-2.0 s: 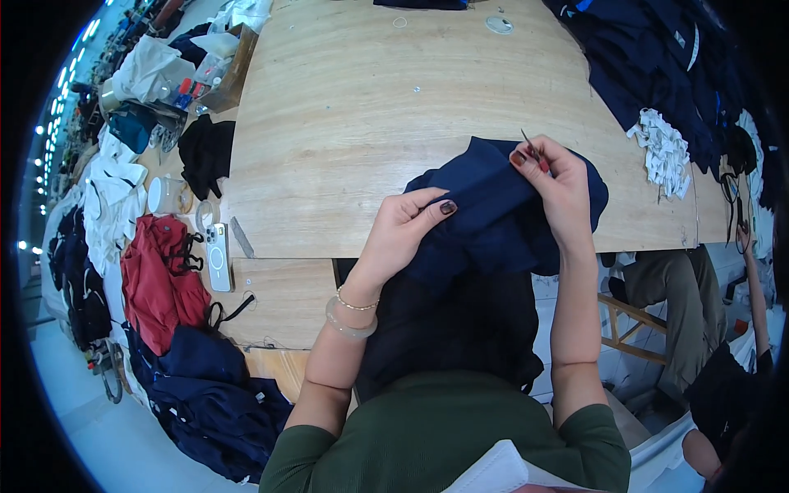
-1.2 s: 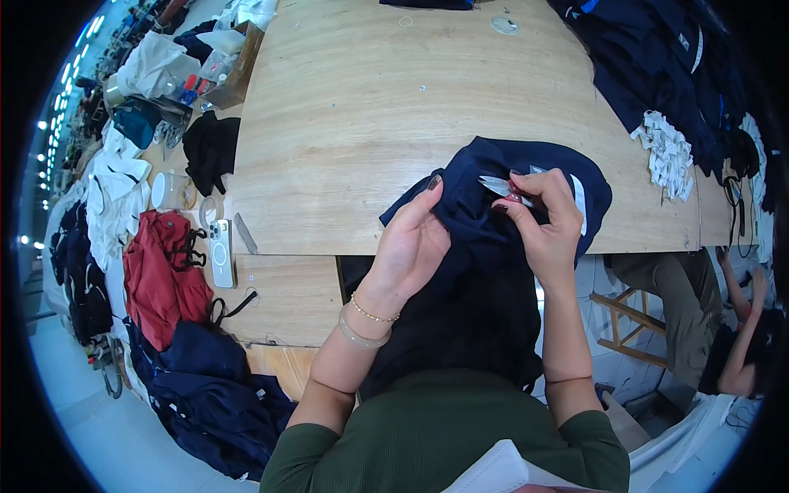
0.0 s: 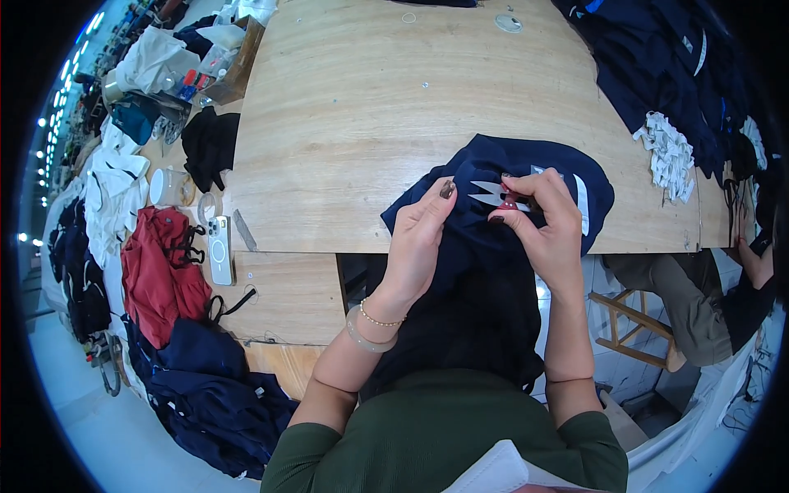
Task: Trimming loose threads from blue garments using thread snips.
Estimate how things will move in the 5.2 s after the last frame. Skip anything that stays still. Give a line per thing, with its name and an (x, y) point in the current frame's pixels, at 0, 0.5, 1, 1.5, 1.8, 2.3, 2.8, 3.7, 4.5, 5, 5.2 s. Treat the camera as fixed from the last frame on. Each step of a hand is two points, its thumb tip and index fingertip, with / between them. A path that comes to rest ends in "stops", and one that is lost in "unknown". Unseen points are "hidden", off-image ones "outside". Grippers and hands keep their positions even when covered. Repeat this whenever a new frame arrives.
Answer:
navy garment with white stripes: (489, 216) (488, 217) (501, 213) (501, 206) (502, 204) (520, 205) (497, 210) (491, 206) (503, 208) (510, 193) (501, 189)
red thread snips: (501, 196) (514, 188) (582, 239) (613, 147) (616, 143) (626, 243) (512, 179) (527, 189) (575, 209) (556, 158) (649, 192)
left hand: (446, 191)/(471, 195) (445, 191)/(467, 189) (400, 179)/(406, 168) (404, 135)/(420, 138) (414, 159)/(415, 159) (448, 214)/(449, 197) (454, 238)/(453, 211) (317, 173)/(323, 168) (393, 198)/(394, 210) (456, 200)/(448, 173) (412, 165)/(420, 161)
right hand: (492, 214)/(507, 184) (509, 200)/(522, 178) (577, 235)/(575, 224) (595, 148)/(594, 145) (608, 139)/(607, 142) (613, 232)/(607, 235) (485, 181)/(488, 184) (501, 186)/(503, 186) (550, 205)/(555, 206) (527, 164)/(509, 131) (628, 183)/(624, 173)

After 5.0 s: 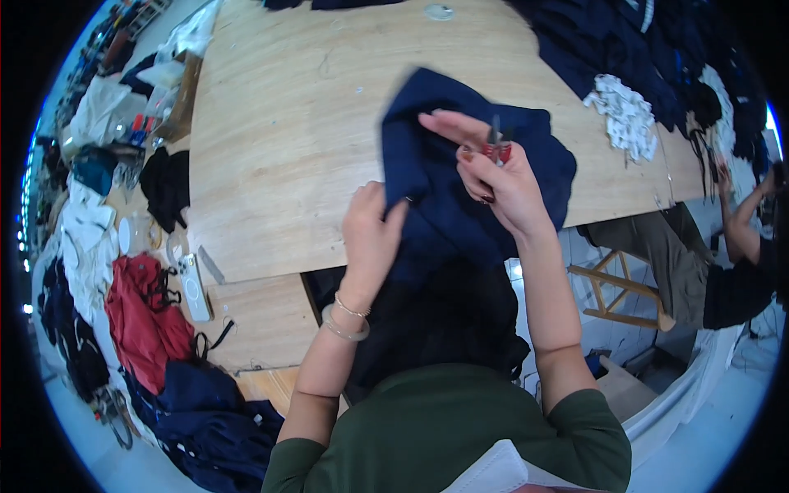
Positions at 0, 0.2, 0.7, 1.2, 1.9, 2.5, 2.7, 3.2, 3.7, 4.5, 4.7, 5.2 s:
navy garment with white stripes: (459, 185) (450, 182) (414, 169) (358, 140) (370, 142) (410, 174) (413, 176) (423, 165) (415, 176) (406, 182) (437, 176) (421, 191)
red thread snips: (496, 143) (607, 159) (676, 117) (528, 113) (599, 125) (565, 117) (571, 120) (607, 118) (627, 141) (436, 174) (397, 163) (436, 127)
left hand: (405, 202)/(392, 176) (356, 174)/(365, 168) (235, 127)/(259, 112) (279, 222)/(249, 210) (252, 275)/(250, 270) (248, 188)/(253, 193) (249, 190)/(254, 193) (208, 205)/(212, 198) (212, 215)/(217, 207) (314, 186)/(332, 198) (332, 184)/(350, 195) (380, 224)/(390, 213)
right hand: (465, 155)/(442, 124) (583, 153)/(578, 143) (654, 101)/(649, 104) (509, 118)/(502, 113) (580, 123)/(582, 113) (542, 115)/(549, 121) (546, 117)/(550, 122) (583, 108)/(581, 109) (608, 136)/(605, 134) (406, 181)/(396, 153) (362, 184)/(364, 165) (407, 143)/(416, 138)

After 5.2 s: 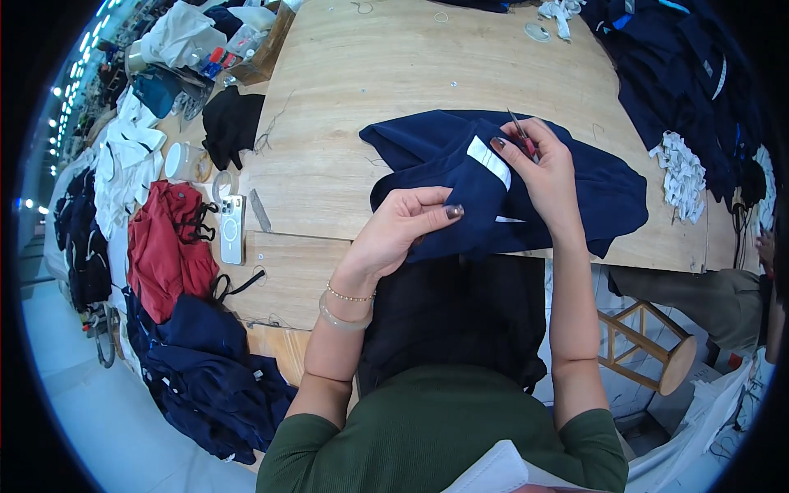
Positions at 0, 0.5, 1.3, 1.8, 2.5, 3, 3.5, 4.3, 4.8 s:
navy garment with white stripes: (499, 191) (505, 176) (503, 176) (503, 175) (503, 173) (503, 172) (506, 176) (504, 181) (509, 187)
red thread snips: (524, 137) (537, 201) (513, 199) (511, 198) (502, 197) (499, 196) (538, 178) (522, 218) (603, 235)
left hand: (456, 210)/(466, 204) (447, 191)/(465, 196) (443, 192)/(465, 195) (444, 194)/(463, 196) (439, 187)/(464, 188) (446, 192)/(463, 192) (461, 201)/(472, 205) (394, 191)/(380, 191) (423, 221)/(410, 214)
right hand: (496, 144)/(503, 142) (502, 195)/(497, 186) (496, 214)/(518, 186) (493, 215)/(515, 182) (491, 207)/(507, 183) (488, 208)/(506, 183) (520, 184)/(532, 166) (512, 222)/(528, 213) (593, 227)/(600, 220)

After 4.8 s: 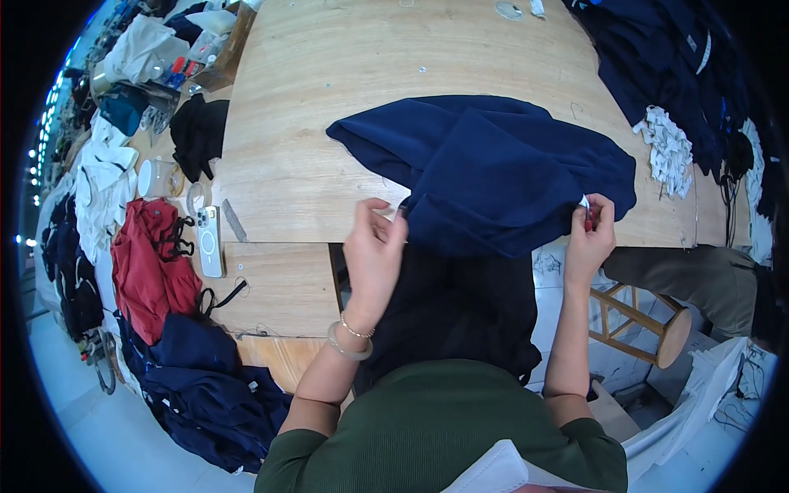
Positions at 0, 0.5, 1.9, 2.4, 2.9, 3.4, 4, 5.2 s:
navy garment with white stripes: (487, 173) (495, 170) (500, 158) (490, 155) (492, 157) (493, 163) (486, 161) (478, 165)
red thread snips: (589, 216) (607, 223) (567, 206) (547, 218) (533, 220) (534, 190) (499, 204) (591, 189)
left hand: (399, 215)/(384, 209) (417, 223)/(401, 222) (511, 244)/(521, 200) (494, 222)/(502, 206) (492, 225)/(502, 209) (441, 159)/(454, 153) (418, 158)/(446, 156) (371, 196)/(367, 195)
right hand: (579, 208)/(586, 201) (595, 207)/(601, 203) (549, 216)/(537, 216) (538, 232)/(545, 205) (525, 235)/(531, 208) (516, 198)/(499, 194) (484, 215)/(507, 202) (566, 186)/(566, 188)

